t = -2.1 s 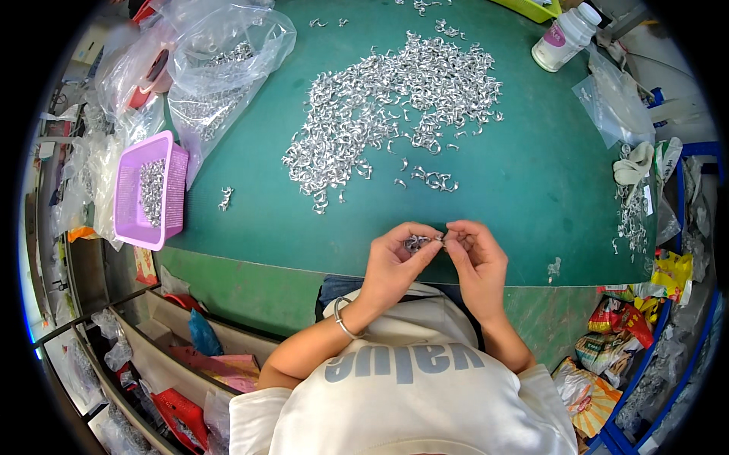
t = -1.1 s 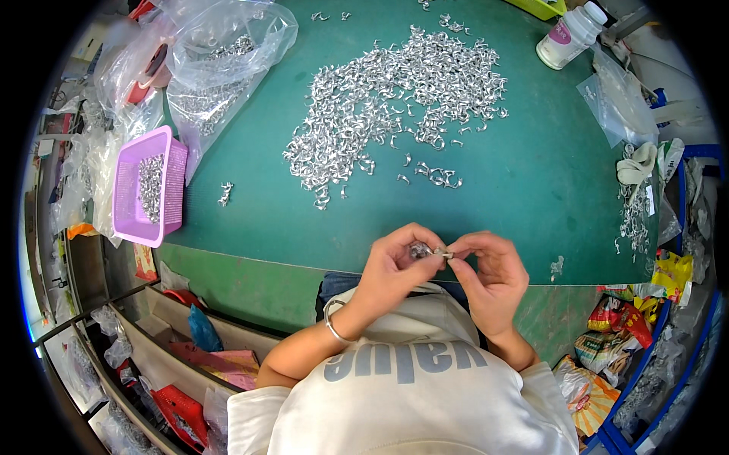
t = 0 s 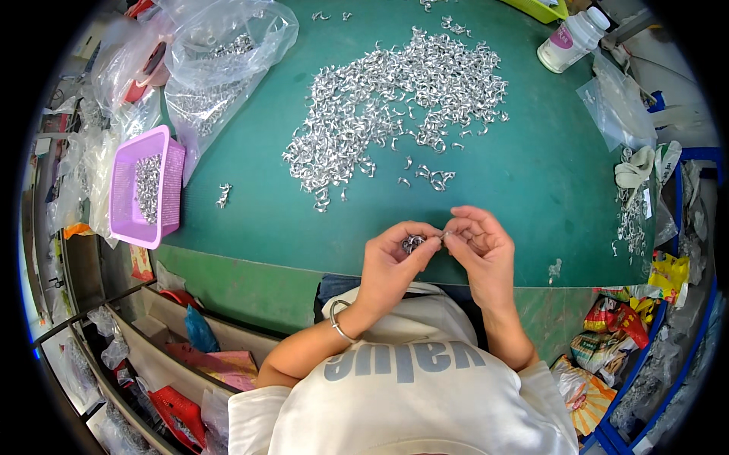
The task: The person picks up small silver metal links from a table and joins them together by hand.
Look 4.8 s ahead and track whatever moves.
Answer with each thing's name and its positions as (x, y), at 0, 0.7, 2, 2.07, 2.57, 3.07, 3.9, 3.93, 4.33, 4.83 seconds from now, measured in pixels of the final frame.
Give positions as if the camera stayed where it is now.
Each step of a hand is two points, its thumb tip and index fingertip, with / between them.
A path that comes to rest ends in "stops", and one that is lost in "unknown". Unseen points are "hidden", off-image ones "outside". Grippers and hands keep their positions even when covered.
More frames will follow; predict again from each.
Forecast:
handful of silver metal links: (412, 243) (412, 255) (416, 261) (415, 265) (413, 260) (401, 242) (409, 249) (412, 251) (421, 268) (424, 259)
small silver metal link: (443, 234) (445, 253) hidden hidden hidden hidden hidden hidden hidden hidden
small silver metal link: hidden hidden (462, 204) (460, 203) (468, 206) (433, 233) (452, 245) (457, 248) (471, 262) (467, 260)
left hand: (434, 242)/(437, 236) (435, 259)/(440, 251) (427, 240)/(440, 235) (429, 241)/(442, 236) (425, 236)/(439, 236) (433, 238)/(433, 230) (436, 247)/(436, 236) (441, 251)/(443, 239) (462, 273)/(463, 262) (454, 260)/(453, 255)
right hand: (450, 235)/(452, 221) (447, 258)/(451, 247) (477, 208)/(468, 192) (477, 207)/(468, 192) (476, 209)/(474, 199) (446, 241)/(444, 234) (465, 254)/(463, 241) (468, 256)/(466, 241) (474, 264)/(473, 249) (473, 258)/(473, 242)

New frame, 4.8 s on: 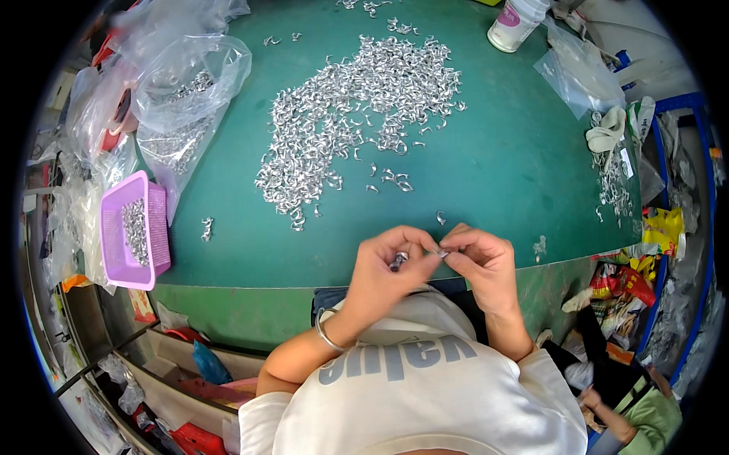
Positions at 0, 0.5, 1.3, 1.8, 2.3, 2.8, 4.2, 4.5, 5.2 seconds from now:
handful of silver metal links: (399, 260) (388, 259) (391, 256) (416, 269) (406, 275) (402, 275) (380, 244) (380, 253) (383, 254)
small silver metal link: (440, 218) (435, 225) (444, 242) (452, 256) (454, 264) (452, 274) hidden hidden hidden
small silver metal link: hidden hidden hidden hidden hidden hidden (417, 222) (416, 241) hidden
left hand: (428, 257)/(427, 252) (393, 237)/(407, 234) (400, 227)/(406, 224) (450, 265)/(452, 250) (445, 271)/(448, 265) (438, 274)/(440, 274) (405, 239)/(407, 221) (411, 248)/(411, 241) (387, 242)/(399, 230)
right hand: (449, 251)/(445, 236) (441, 227)/(446, 223) (434, 223)/(433, 217) (461, 251)/(456, 247) (458, 266)/(456, 257) (448, 275)/(452, 266) (423, 226)/(426, 215) (422, 245)/(424, 234) (418, 197)/(421, 193)

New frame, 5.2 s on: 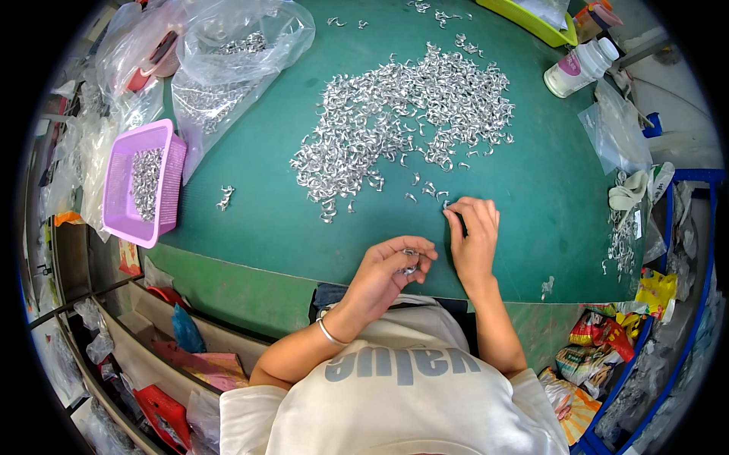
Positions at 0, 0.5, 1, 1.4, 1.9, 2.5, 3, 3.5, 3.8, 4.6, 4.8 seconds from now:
handful of silver metal links: (409, 264) (402, 247) (407, 260) (407, 265) (214, 223) (378, 274) (375, 271) (383, 274) (378, 289) (400, 268) (394, 261)
small silver metal link: (445, 205) (437, 244) (448, 256) (448, 267) (224, 197) hidden hidden hidden hidden hidden hidden
small silver metal link: hidden hidden hidden hidden (441, 199) (421, 265) (415, 271) (422, 274) (413, 271) hidden hidden
small cluster of silver links: hidden hidden hidden hidden hidden hidden hidden hidden hidden (443, 144) (431, 180)
left hand: (416, 253)/(430, 244) (430, 246)/(434, 241) (433, 261)/(439, 254) (432, 264)/(439, 260) (226, 202)/(226, 201) (414, 276)/(413, 262) (407, 268)/(410, 269) (407, 272)/(418, 272) (397, 263)/(398, 276) (412, 242)/(426, 237) (403, 238)/(410, 220)
right hand: (450, 215)/(455, 212) (446, 256)/(444, 251) (450, 260)/(456, 250) (450, 268)/(456, 260) (446, 205)/(449, 194) (423, 262)/(426, 251) (422, 273)/(419, 262) (426, 275)/(436, 260) (423, 268)/(429, 252) (434, 169)/(437, 138) (432, 214)/(427, 192)

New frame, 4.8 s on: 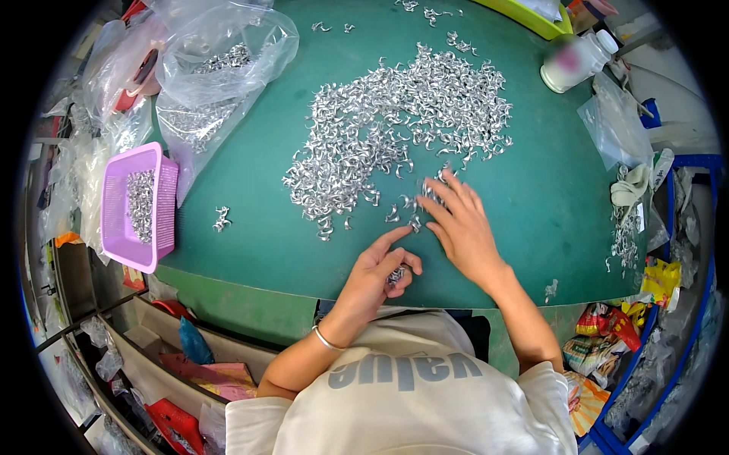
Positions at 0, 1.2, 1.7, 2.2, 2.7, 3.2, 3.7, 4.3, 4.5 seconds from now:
handful of silver metal links: (396, 274) (399, 270) (396, 280) (395, 283) (406, 295) (403, 287) (411, 277) (407, 288) (406, 289)
small cluster of silver links: (431, 193) (446, 242) stops
small silver metal link: hidden (454, 250) (446, 269) (440, 280) (437, 281) hidden hidden hidden hidden
small silver metal link: hidden hidden hidden hidden hidden (461, 232) (453, 271) (450, 285) (450, 286)
left hand: (405, 251)/(411, 231) (436, 269)/(431, 250) (435, 277)/(435, 262) (431, 286)/(434, 273) (423, 277)/(431, 282) (416, 263)/(429, 267) (446, 280)/(446, 267) (439, 288)/(444, 283) (434, 287)/(444, 285)
right hand: (433, 223)/(427, 201) (460, 246)/(453, 234) (448, 274)/(451, 257) (443, 287)/(452, 275) (453, 275)/(457, 266) (467, 236)/(470, 227) (458, 270)/(459, 261) (458, 288)/(456, 277) (463, 286)/(454, 281)

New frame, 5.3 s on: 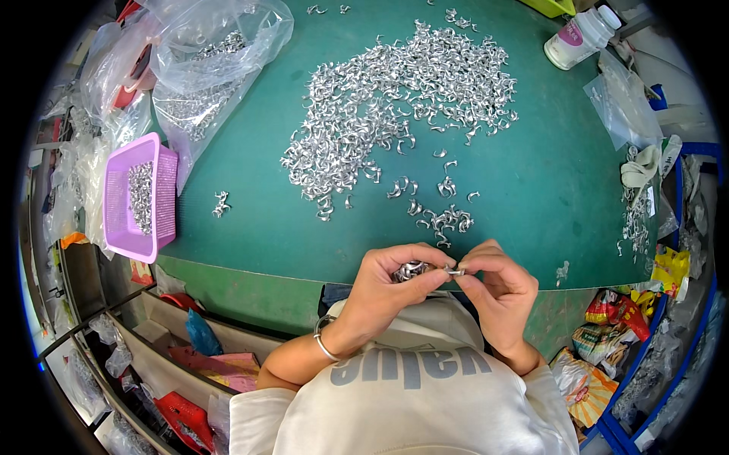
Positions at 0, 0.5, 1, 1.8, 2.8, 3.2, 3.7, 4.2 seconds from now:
handful of silver metal links: (410, 271) (408, 273) (411, 281) (408, 260) (418, 278) (406, 268) (400, 242) (409, 253)
small silver metal link: (454, 272) (456, 277) (434, 268) hidden hidden hidden hidden hidden
small silver metal link: hidden hidden hidden hidden hidden hidden (461, 202) (448, 246)
left hand: (441, 275)/(448, 265) (442, 281)/(447, 271) (422, 256)/(425, 269) (447, 260)/(446, 252) (430, 260)/(441, 265) (419, 238)/(434, 251) (427, 235)/(433, 229) (439, 252)/(441, 242)
right hand: (455, 280)/(463, 266) (454, 283)/(462, 270) (473, 247)/(475, 235) (460, 259)/(466, 253) (466, 210)/(468, 197) (458, 195)/(460, 185) (473, 206)/(475, 200) (453, 252)/(454, 241)

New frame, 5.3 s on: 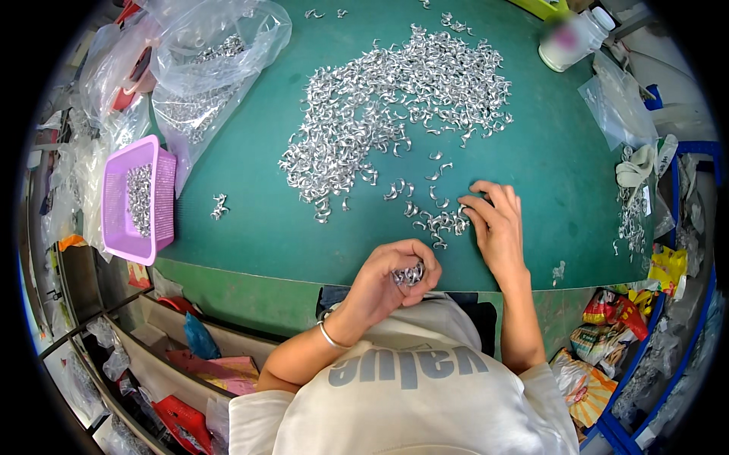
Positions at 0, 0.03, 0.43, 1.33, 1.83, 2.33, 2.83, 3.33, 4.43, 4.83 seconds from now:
handful of silver metal links: (408, 274) (408, 273) (410, 261) (408, 280) (411, 274) (413, 269) (419, 272) (407, 286) (399, 289) (395, 288)
small silver metal link: (461, 208) (462, 209) (454, 247) hidden hidden hidden hidden hidden hidden hidden
small silver metal link: hidden hidden hidden (463, 226) (469, 236) (460, 269) (454, 277) (452, 278) (451, 272) (444, 291)
small silver metal link: hidden hidden hidden hidden hidden hidden hidden hidden (464, 227) (459, 286)
left hand: (417, 254)/(431, 265) (418, 250)/(433, 262) (442, 263)/(444, 242) (411, 259)/(409, 271) (428, 249)/(433, 269) (448, 273)/(448, 266) (446, 278)/(445, 283) (446, 289)/(446, 284) (443, 289)/(444, 280) (439, 296)/(446, 285)
right hand: (474, 211)/(472, 201) (475, 210)/(472, 201) (461, 251)/(463, 245) (472, 240)/(478, 222) (477, 236)/(477, 232) (467, 261)/(463, 254) (461, 267)/(456, 265) (454, 283)/(452, 274) (465, 242)/(470, 226) (451, 292)/(458, 277)

